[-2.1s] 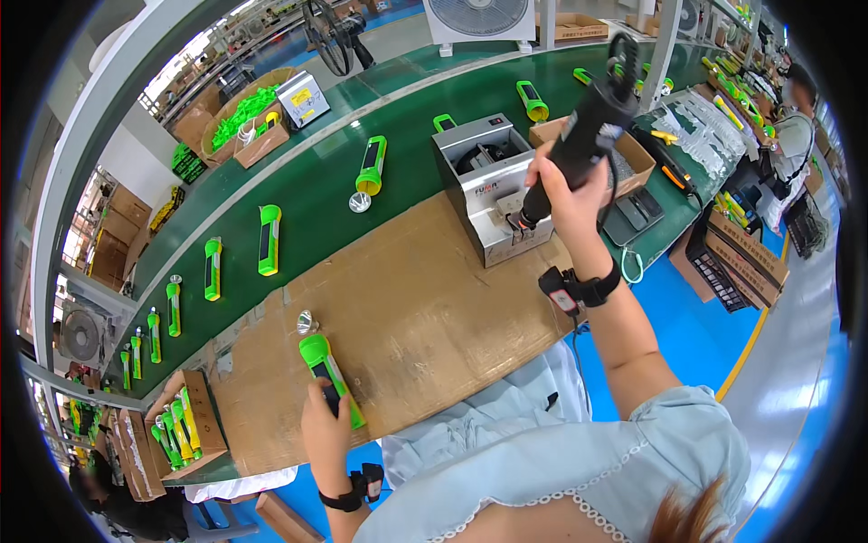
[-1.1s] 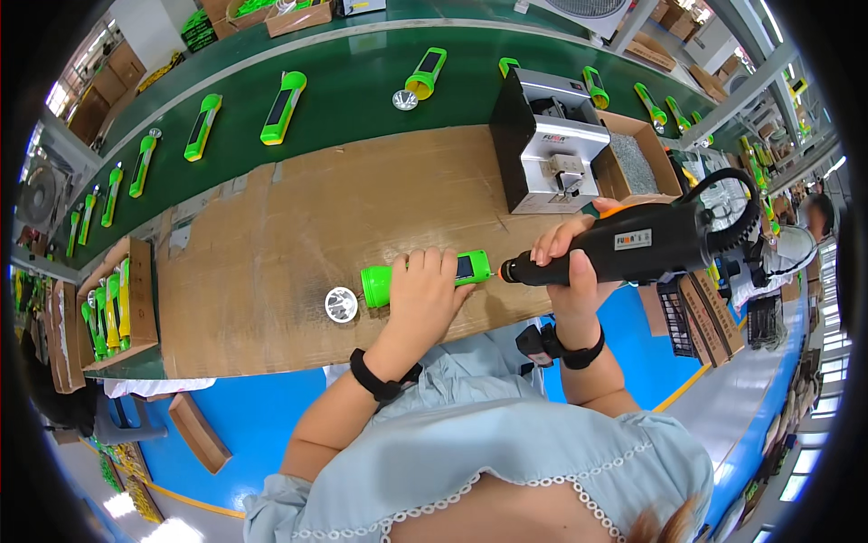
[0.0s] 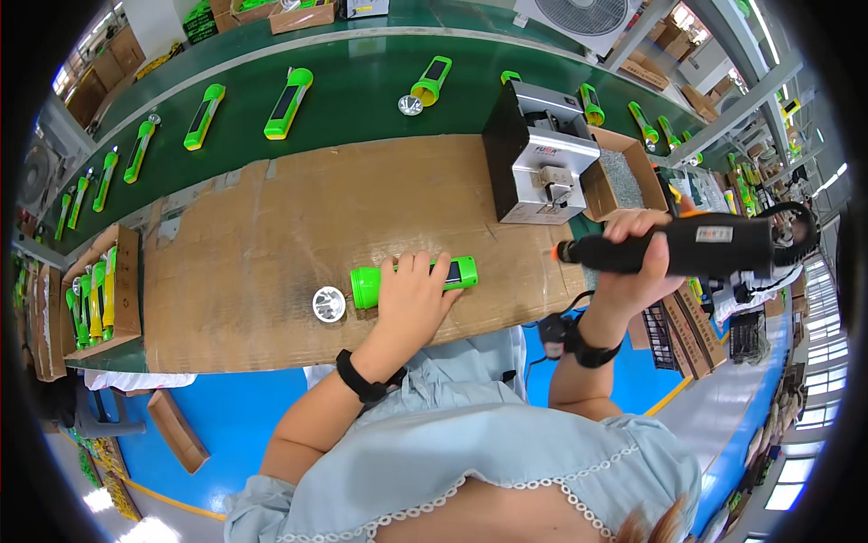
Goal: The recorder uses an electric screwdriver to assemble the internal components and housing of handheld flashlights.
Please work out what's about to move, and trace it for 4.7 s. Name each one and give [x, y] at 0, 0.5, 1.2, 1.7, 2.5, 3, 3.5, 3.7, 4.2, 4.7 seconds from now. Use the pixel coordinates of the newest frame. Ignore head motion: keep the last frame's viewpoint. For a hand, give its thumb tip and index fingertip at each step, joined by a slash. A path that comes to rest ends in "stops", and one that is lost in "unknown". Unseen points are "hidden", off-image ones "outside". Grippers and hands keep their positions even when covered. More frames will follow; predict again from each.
black electric screwdriver: [678, 247] [650, 160] [596, 210] [587, 198] [565, 184] [544, 182] [623, 216] [658, 178] [636, 139] [577, 248]
green and yellow solar flashlight: [414, 280] [408, 282] [409, 283] [409, 283] [413, 282] [413, 282] [413, 282] [408, 280] [411, 283] [433, 270]
left hand: [458, 292]/[444, 258] [466, 296]/[458, 260] [469, 292]/[458, 259] [468, 292]/[459, 261] [470, 290]/[457, 260] [470, 290]/[454, 261] [470, 294]/[461, 261] [445, 284]/[433, 254] [382, 308]/[368, 268] [428, 291]/[414, 255]
right hand: [659, 238]/[686, 192] [619, 142]/[646, 129] [528, 214]/[538, 204] [528, 204]/[556, 163] [517, 185]/[532, 165] [487, 198]/[513, 170] [587, 209]/[618, 169] [625, 156]/[656, 151] [602, 129]/[632, 126] [519, 258]/[555, 191]

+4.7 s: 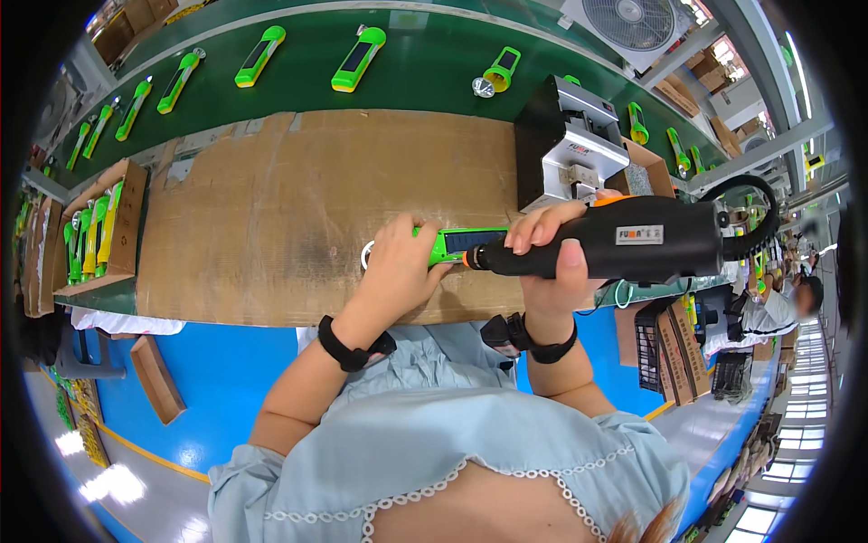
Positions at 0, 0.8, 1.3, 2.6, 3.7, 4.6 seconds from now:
black electric screwdriver: [613, 243] [558, 202] [689, 186] [577, 184] [522, 165] [579, 213]
green and yellow solar flashlight: [454, 246] [442, 252] [481, 262] [449, 257] [446, 246] [462, 74]
left hand: [445, 266]/[438, 228] [440, 264]/[438, 225] [421, 272]/[434, 231] [423, 274]/[438, 231] [428, 274]/[437, 223] [458, 117]/[423, 100]
right hand: [558, 242]/[599, 185] [480, 217]/[517, 171] [672, 160]/[693, 159] [507, 184]/[549, 141] [450, 196]/[470, 174] [519, 214]/[557, 186]

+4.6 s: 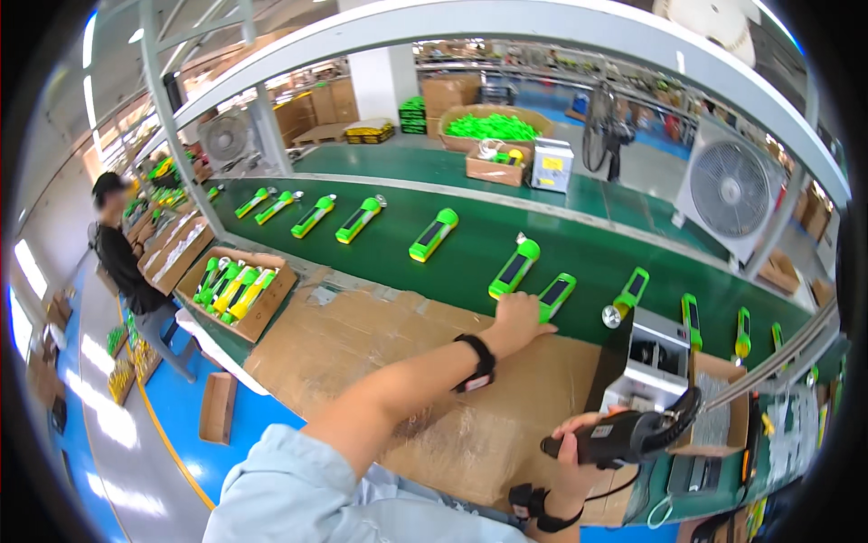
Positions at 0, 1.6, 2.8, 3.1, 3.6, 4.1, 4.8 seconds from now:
black electric screwdriver: [610, 440] [629, 412] [658, 483] [636, 475] [642, 477] [636, 470] [604, 512]
green and yellow solar flashlight: [551, 301] [540, 340] stops
green and yellow solar flashlight: [514, 267] [422, 377] [497, 447] [496, 448] [496, 443] [497, 437] [497, 434]
green and yellow solar flashlight: [434, 235] [387, 347] stops
left hand: [553, 331]/[528, 310] [410, 412]/[405, 376] [531, 465]/[540, 436] [533, 466]/[541, 438] [533, 462]/[538, 438] [537, 453]/[536, 437] [540, 447]/[544, 434]
right hand: [557, 435]/[599, 415] [592, 402]/[639, 380] [632, 467]/[676, 435] [603, 464]/[650, 431] [615, 473]/[665, 430] [607, 474]/[661, 424] [584, 509]/[596, 479]

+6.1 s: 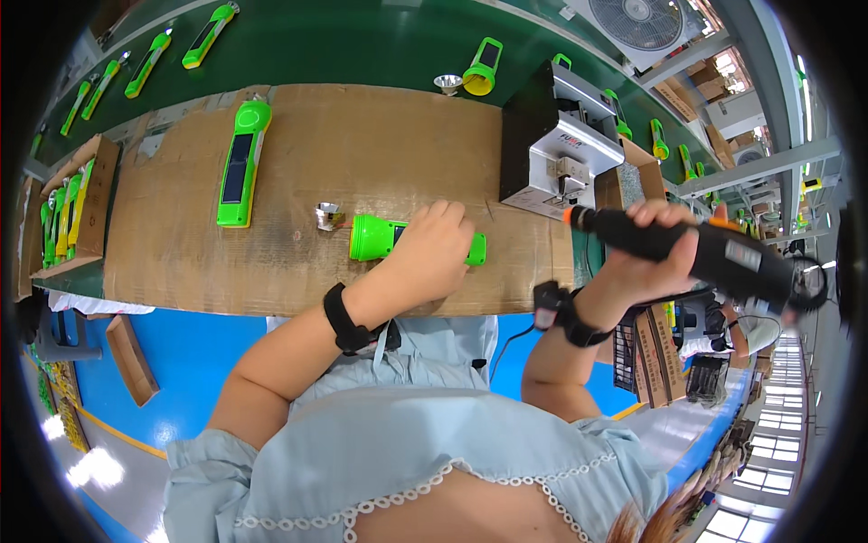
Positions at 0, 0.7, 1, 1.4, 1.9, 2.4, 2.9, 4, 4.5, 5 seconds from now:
black electric screwdriver: [692, 250] [662, 214] [637, 225] [623, 210] [591, 192] [620, 226] [675, 183] [550, 245] [518, 215] [643, 265]
green and yellow solar flashlight: [418, 243] [415, 250] [417, 249] [418, 249] [418, 248] [417, 249] [415, 248] [398, 245] [399, 241] [406, 242]
left hand: [464, 268]/[469, 235] [466, 275]/[471, 240] [467, 273]/[473, 238] [468, 274]/[471, 238] [470, 273]/[467, 237] [471, 274]/[470, 238] [468, 272]/[476, 239] [403, 263]/[393, 230] [400, 264]/[391, 226] [389, 267]/[388, 224]
right hand: [688, 239]/[718, 204] [646, 192]/[666, 163] [607, 211]/[636, 172] [582, 196]/[610, 163] [550, 194]/[573, 159] [583, 217]/[612, 175] [654, 159]/[688, 156] [480, 250]/[529, 171] [423, 226]/[469, 172] [551, 243]/[618, 190]

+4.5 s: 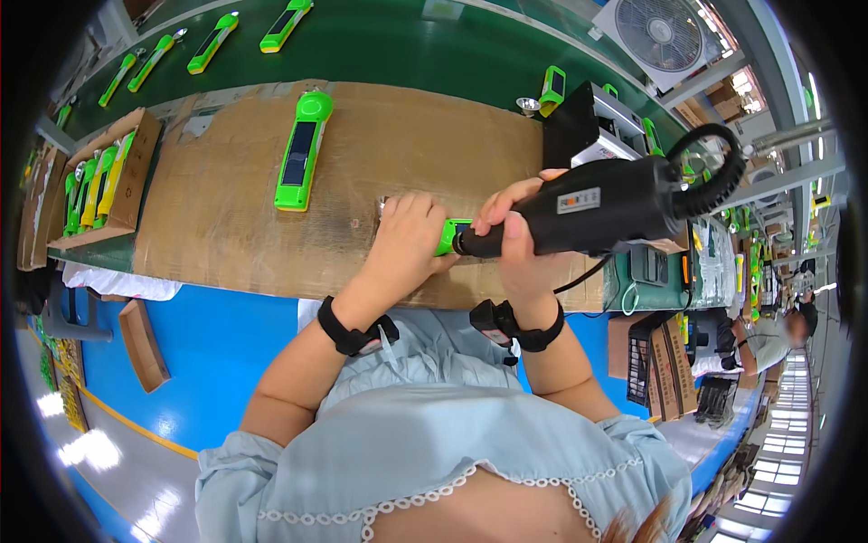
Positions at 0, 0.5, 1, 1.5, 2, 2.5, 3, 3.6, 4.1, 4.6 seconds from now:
black electric screwdriver: [576, 210] [675, 255] [699, 202] [709, 221] [692, 171] [643, 211] [587, 183] [556, 162] [607, 264] [631, 250]
green and yellow solar flashlight: [450, 236] [462, 238] [474, 243] [477, 243] [478, 241] [464, 244] [456, 246] [457, 239] [479, 260] [494, 262]
left hand: [448, 258]/[445, 221] [439, 260]/[442, 219] [419, 261]/[436, 220] [419, 261]/[436, 221] [415, 263]/[437, 221] [418, 264]/[437, 223] [422, 264]/[440, 222] [435, 258]/[439, 215] [461, 275]/[469, 236] [472, 279]/[478, 235]
right hand: [494, 215]/[536, 171] [608, 233]/[656, 194] [670, 176]/[691, 185] [686, 186]/[707, 191] [665, 153]/[686, 155] [595, 201]/[632, 158] [520, 182]/[557, 139] [484, 183]/[514, 141] [526, 256]/[571, 200] [556, 247]/[589, 200]

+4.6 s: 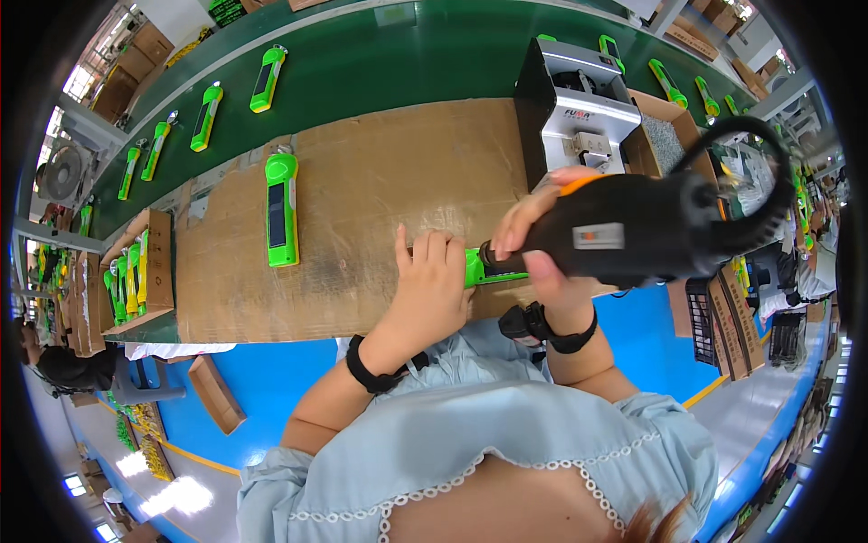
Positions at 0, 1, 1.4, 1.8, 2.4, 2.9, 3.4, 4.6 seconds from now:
black electric screwdriver: [604, 233] [673, 236] [670, 240] [669, 231] [704, 230] [698, 134] [680, 234] [614, 232]
green and yellow solar flashlight: [480, 267] [466, 257] [467, 256] [431, 129] [465, 44] stops
green and yellow solar flashlight: [282, 209] [282, 209] [282, 209] [282, 209] [280, 196] [361, 221] [445, 240] [446, 243]
left hand: [470, 286]/[462, 242] [411, 293]/[410, 249] [403, 293]/[406, 248] [432, 178]/[406, 157] [327, 232]/[304, 208] [409, 264]/[397, 217] [499, 269]/[498, 233] [502, 265]/[503, 230]
right hand: [506, 253]/[535, 187] [613, 231]/[655, 200] [615, 230]/[659, 204] [619, 221]/[660, 194] [676, 213]/[709, 185] [670, 118]/[689, 94] [653, 240]/[672, 158] [562, 241]/[596, 182]

